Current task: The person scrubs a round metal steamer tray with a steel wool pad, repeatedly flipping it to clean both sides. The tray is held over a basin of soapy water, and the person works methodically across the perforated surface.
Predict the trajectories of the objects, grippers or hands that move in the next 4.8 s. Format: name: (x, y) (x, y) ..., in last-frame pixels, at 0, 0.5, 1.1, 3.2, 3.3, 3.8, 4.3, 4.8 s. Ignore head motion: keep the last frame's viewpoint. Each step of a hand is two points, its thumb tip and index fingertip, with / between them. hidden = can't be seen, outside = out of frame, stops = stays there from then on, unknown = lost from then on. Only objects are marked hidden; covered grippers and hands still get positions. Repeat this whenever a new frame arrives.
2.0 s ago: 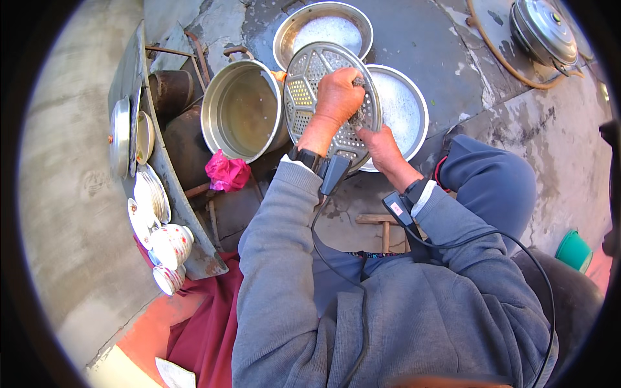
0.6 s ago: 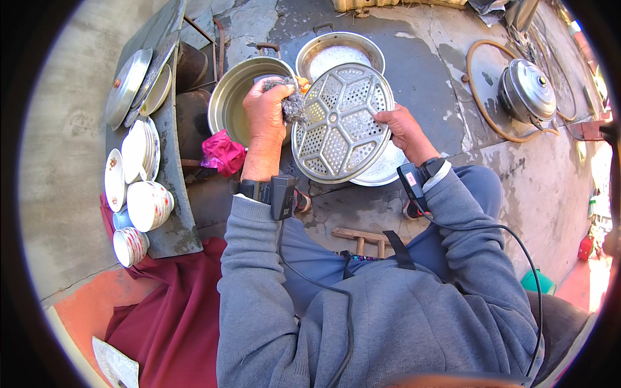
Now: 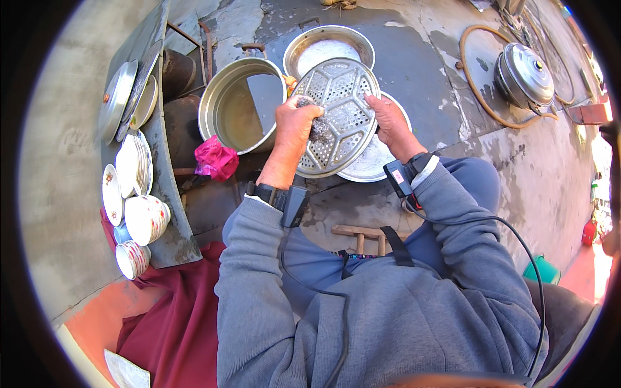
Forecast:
gray steel wool pad: (311, 116) (331, 123) (335, 122) (358, 77) (360, 82) (360, 85) (341, 76) (336, 76)
left hand: (320, 109)/(317, 104) (339, 115)/(335, 112) (342, 116)/(338, 113) (356, 80)/(362, 71) (358, 81)/(364, 74) (356, 81)/(361, 74) (345, 85)/(342, 67) (342, 86)/(340, 67)
right hand: (367, 94)/(358, 96) (370, 103)/(357, 102) (364, 107)/(351, 107) (370, 95)/(364, 97) (370, 95)/(364, 96) (370, 96)/(365, 99) (367, 98)/(363, 100) (362, 99)/(360, 101)

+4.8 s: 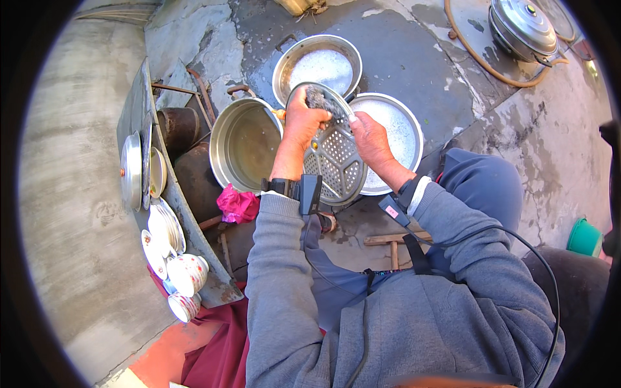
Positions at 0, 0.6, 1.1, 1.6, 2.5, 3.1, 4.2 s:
gray steel wool pad: (318, 103) (323, 97) (324, 92) (318, 86) (330, 98) (328, 89) (352, 126)
left hand: (327, 111)/(319, 91) (334, 97)/(316, 87) (334, 95)/(320, 82) (332, 95)/(322, 82) (337, 99)/(329, 88) (339, 97)/(331, 88) (354, 123)/(347, 112)
right hand: (351, 120)/(351, 120) (350, 120)/(351, 122) (352, 121)/(354, 124) (352, 120)/(353, 122) (354, 122)/(356, 125) (352, 147)/(357, 122) (353, 154)/(350, 141)

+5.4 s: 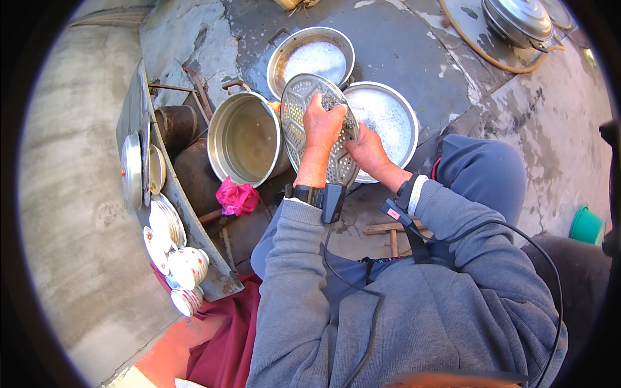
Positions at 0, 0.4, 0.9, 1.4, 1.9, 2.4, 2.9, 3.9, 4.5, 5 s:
gray steel wool pad: (332, 105) (328, 100) (321, 84) (319, 82) (317, 82) (319, 88) (327, 93) (344, 113) (334, 91) (328, 82)
left hand: (340, 106)/(330, 100) (338, 103)/(333, 101) (333, 91)/(322, 89) (333, 90)/(322, 88) (330, 89)/(322, 85) (328, 91)/(316, 84) (335, 100)/(325, 82) (343, 108)/(336, 93) (337, 94)/(329, 82) (332, 88)/(325, 76)

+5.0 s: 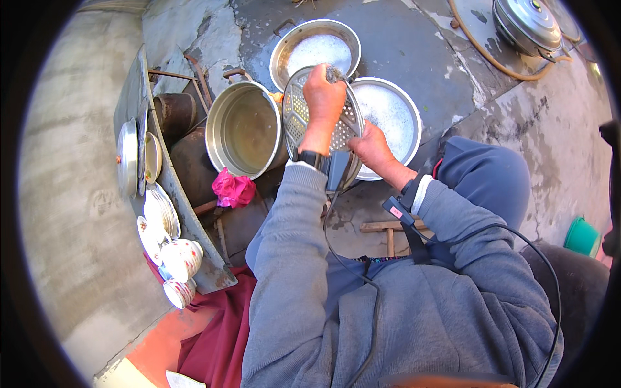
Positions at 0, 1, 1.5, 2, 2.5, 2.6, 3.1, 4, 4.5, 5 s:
round perforated metal steamer tray: (323, 127) (325, 126) (324, 128) (337, 120) (321, 92) (319, 86) (312, 74) (315, 77) (318, 81) (328, 76)
gray steel wool pad: (334, 76) (341, 102) (338, 114) (307, 118) (268, 135) (257, 138) (233, 148) (235, 144) (239, 144) (256, 142)
left hand: (338, 82)/(331, 70) (347, 106)/(336, 91) (342, 115)/(328, 100) (321, 117)/(310, 104) (274, 134)/(256, 120) (264, 137)/(245, 125) (237, 143)/(218, 133) (236, 139)/(221, 127) (242, 139)/(227, 130) (262, 137)/(249, 130)
right hand: (349, 140)/(344, 126) (353, 140)/(347, 125) (353, 139)/(346, 119) (372, 125)/(365, 103) (389, 106)/(382, 79) (392, 102)/(385, 74) (394, 92)/(390, 65) (387, 92)/(382, 67) (383, 93)/(375, 73) (387, 94)/(384, 69)

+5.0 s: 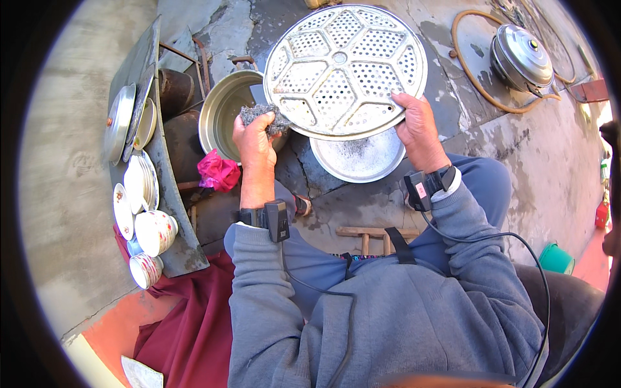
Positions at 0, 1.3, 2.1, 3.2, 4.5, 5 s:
round perforated metal steamer tray: (344, 70) (314, 113) (319, 131) (325, 137) stops
gray steel wool pad: (263, 118) (280, 101) (343, 115) (320, 133) (329, 123) (317, 108)
left hand: (270, 114)/(258, 106) (286, 108)/(277, 84) (346, 126)/(333, 99) (320, 135)/(311, 118) (329, 129)/(321, 109) (318, 113)/(314, 101)
right hand: (393, 95)/(392, 75) (360, 125)/(354, 105) (358, 134)/(347, 114) (359, 138)/(353, 120) stops

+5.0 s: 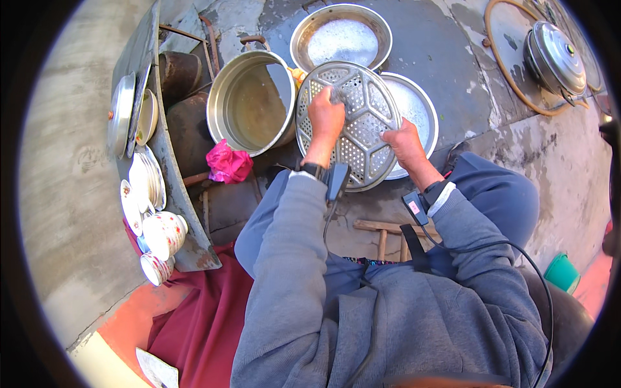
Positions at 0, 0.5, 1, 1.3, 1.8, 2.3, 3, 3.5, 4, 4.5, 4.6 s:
gray steel wool pad: (337, 96) (313, 81) (320, 87) (312, 83) (341, 70) (354, 78) (373, 78) (387, 100) (389, 109) (371, 100) (371, 102)
left hand: (337, 102)/(333, 88) (312, 84)/(310, 75) (317, 91)/(316, 79) (316, 88)/(313, 76) (340, 78)/(339, 63) (353, 82)/(357, 69) (367, 84)/(368, 71) (377, 96)/(385, 87) (377, 96)/(384, 89) (363, 106)/(374, 93) (362, 107)/(371, 90)

